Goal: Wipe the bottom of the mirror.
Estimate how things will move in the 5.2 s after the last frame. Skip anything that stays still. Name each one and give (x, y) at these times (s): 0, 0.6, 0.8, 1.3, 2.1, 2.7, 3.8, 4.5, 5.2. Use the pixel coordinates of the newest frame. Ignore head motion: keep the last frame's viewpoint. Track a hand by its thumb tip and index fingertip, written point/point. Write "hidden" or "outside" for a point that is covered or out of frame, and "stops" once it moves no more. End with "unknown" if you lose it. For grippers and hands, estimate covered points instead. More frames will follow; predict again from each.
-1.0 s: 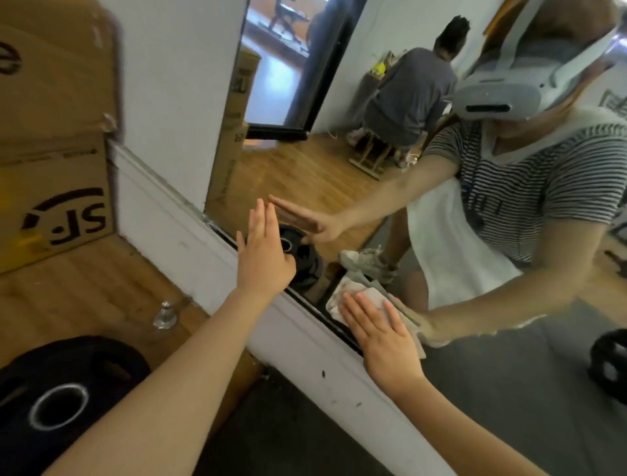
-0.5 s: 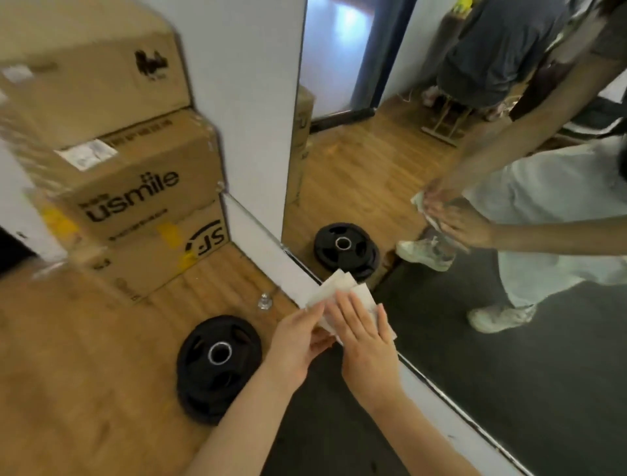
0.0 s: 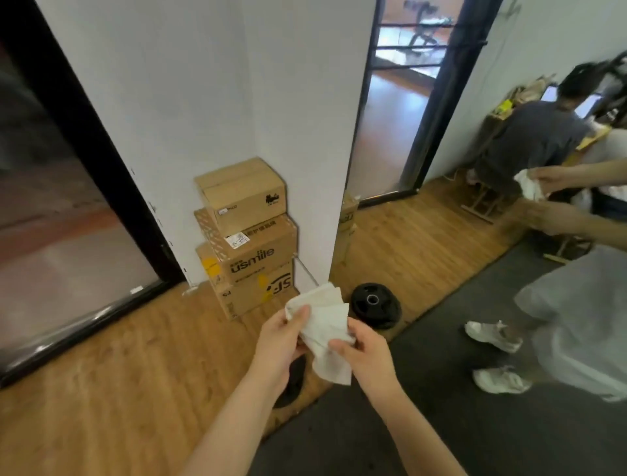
white cleaning wipe: (323, 330) (325, 350) (330, 355) (298, 364) (314, 340) (314, 311) (276, 305) (271, 289) (278, 359)
left hand: (311, 308)/(313, 304) (339, 302)/(340, 311) (334, 318)/(336, 310) (316, 331)/(300, 329) (266, 299)/(282, 314) (249, 263)/(272, 253) (216, 265)/(227, 269) (252, 279)/(255, 285) (267, 364)/(258, 359)
right hand: (329, 342)/(332, 324) (316, 336)/(327, 291) (367, 313)/(358, 331) (342, 306)/(345, 298) (353, 296)/(356, 274) (370, 289)/(375, 265) (323, 259)/(320, 267) (283, 278)/(284, 278) (285, 352)/(285, 349)

